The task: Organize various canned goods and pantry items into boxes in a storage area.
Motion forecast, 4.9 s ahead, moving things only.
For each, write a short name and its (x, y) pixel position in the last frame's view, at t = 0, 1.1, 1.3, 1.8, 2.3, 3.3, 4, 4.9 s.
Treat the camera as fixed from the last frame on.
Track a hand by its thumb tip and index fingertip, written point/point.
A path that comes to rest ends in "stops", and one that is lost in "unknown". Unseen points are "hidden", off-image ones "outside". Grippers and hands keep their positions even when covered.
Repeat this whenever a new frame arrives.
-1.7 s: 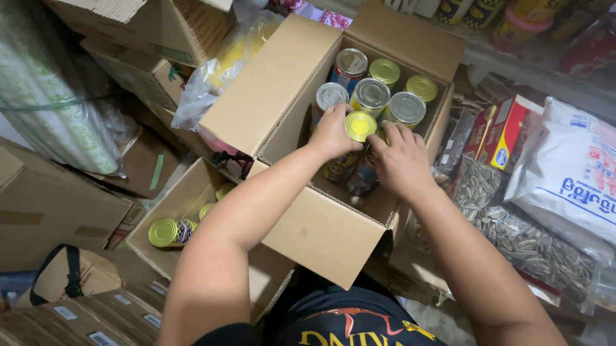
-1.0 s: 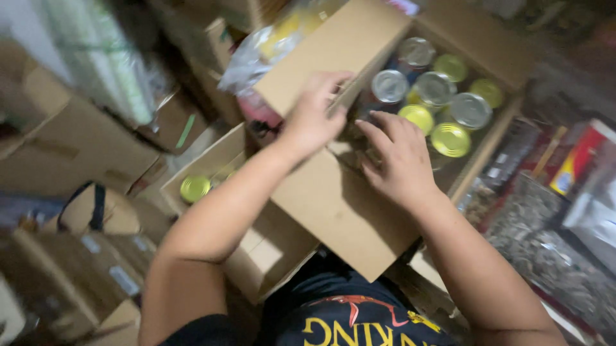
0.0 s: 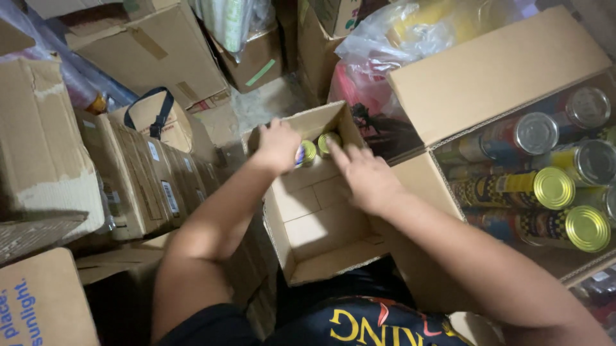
yellow and blue checkered can: (287, 154) (589, 139) (514, 157) (438, 169) (439, 175) hidden hidden hidden
yellow and blue checkered can: hidden (312, 151) (351, 114) (464, 140) (473, 129) (451, 172) (466, 160) (466, 160)
left hand: (284, 162)/(288, 139) (296, 165)/(296, 130) (328, 141)/(336, 88) (408, 184)/(404, 92) (422, 175)/(414, 92) (385, 142)/(382, 106) (315, 178)/(311, 144) (318, 156)/(312, 146)
right hand: (351, 187)/(331, 140) (565, 167)/outside (507, 183)/(539, 136) (428, 184)/(434, 164) (448, 177)/(450, 167) (435, 186)/(441, 161) (449, 189)/(453, 160) (434, 187)/(436, 163)

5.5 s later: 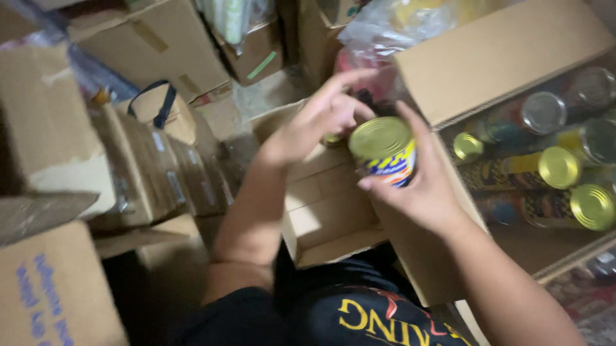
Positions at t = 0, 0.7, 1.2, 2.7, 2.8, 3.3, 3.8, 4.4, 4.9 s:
yellow and blue checkered can: (385, 152) (405, 151) (534, 145) (500, 143) stops
yellow and blue checkered can: (282, 153) (280, 156) (336, 127) (390, 162) (407, 161) (568, 149) (525, 140) (519, 127) (540, 125)
left hand: (364, 128)/(371, 85) (292, 153)/(292, 142) (338, 138)/(323, 95) (396, 180)/(368, 98) (414, 182)/(389, 93) (549, 172)/(596, 95) (480, 143)/(494, 109) (395, 122)/(394, 93) (336, 107)/(330, 94)
right hand: (361, 189)/(399, 106) (397, 162)/(412, 118) (532, 144)/(541, 100) (487, 152)/(495, 128) (508, 148)/(513, 121) (538, 175)/(597, 107) (506, 156)/(532, 117) (511, 144)/(549, 121) (405, 201)/(393, 166)

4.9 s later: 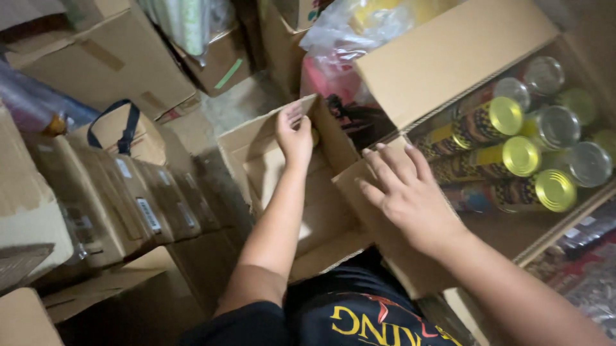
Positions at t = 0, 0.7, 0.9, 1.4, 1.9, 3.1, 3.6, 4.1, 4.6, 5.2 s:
yellow and blue checkered can: (312, 137) (310, 143) (312, 147) (297, 117) (580, 149) (551, 57) (550, 62) stops
left hand: (303, 116)/(296, 104) (307, 149)/(303, 134) (303, 146)/(300, 138) (300, 112)/(273, 110) (574, 183)/(567, 94) (498, 146)/(512, 117) (498, 145)/(514, 112) (557, 161)/(592, 128) outside outside
right hand: (379, 206)/(362, 173) (382, 196)/(364, 175) (385, 196)/(364, 172) (384, 197)/(364, 172) (511, 213)/(552, 185) (513, 73)/(582, 33) (515, 82)/(581, 39) outside outside outside

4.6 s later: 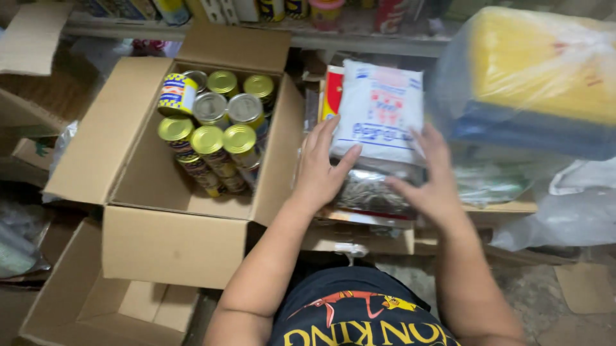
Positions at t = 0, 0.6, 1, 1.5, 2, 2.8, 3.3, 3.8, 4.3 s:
white rice flour bags: (379, 113) (377, 120) (381, 113) (422, 105) (376, 153) (179, 219) (5, 295) (106, 297) (124, 305)
left hand: (357, 151)/(338, 121) (348, 136)/(331, 119) (369, 124)/(346, 109) (384, 150)/(348, 111) (360, 171)/(362, 151) (171, 301)/(165, 252) (49, 341)/(79, 293) (109, 319)/(114, 282) (125, 326)/(137, 296)
right hand: (389, 177)/(415, 130) (417, 159)/(426, 128) (426, 130)/(415, 112) (457, 151)/(467, 92) (429, 192)/(436, 129) (240, 271)/(222, 206) outside (83, 309)/(66, 303) (100, 297)/(83, 305)

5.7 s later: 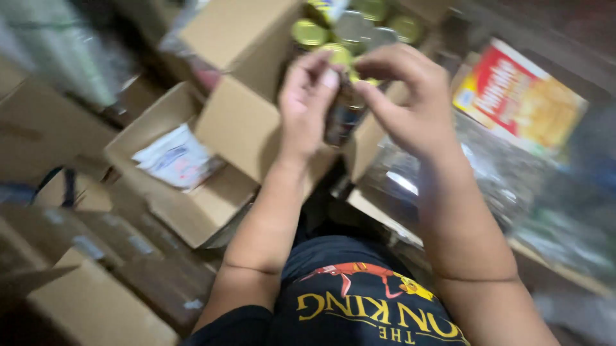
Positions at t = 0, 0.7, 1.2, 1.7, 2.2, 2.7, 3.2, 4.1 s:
clear bag of sunflower seeds: (462, 178) (472, 163) (508, 157) (429, 155) (61, 163) (166, 121) (185, 130) hidden
left hand: (327, 75)/(326, 54) (423, 135)/(412, 126) (445, 156)/(424, 105) (344, 173)/(318, 119) (146, 172)/(134, 161) (189, 142)/(205, 132) (201, 151)/(211, 149) (173, 107)/(181, 99)
right hand: (359, 86)/(361, 66) (512, 186)/(520, 178) (491, 202)/(543, 172) (484, 186)/(517, 125) (156, 137)/(132, 87) (171, 122)/(167, 93) (190, 129)/(189, 111) (144, 114)/(130, 102)

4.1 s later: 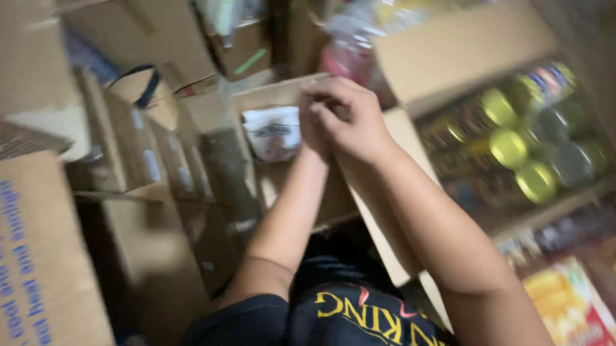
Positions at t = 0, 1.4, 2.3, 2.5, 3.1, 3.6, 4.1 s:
red pancake mix box: (568, 308) (565, 328) (556, 285) (597, 282) outside (610, 311) (572, 313)
left hand: (318, 90)/(326, 85) (531, 288)/(523, 249) (508, 260)/(511, 252) (540, 274)/(538, 258) (568, 283)/(567, 268) (560, 273)/(569, 269) (546, 269)/(516, 244)
right hand: (319, 107)/(314, 89) outside outside outside outside outside outside/(607, 335)

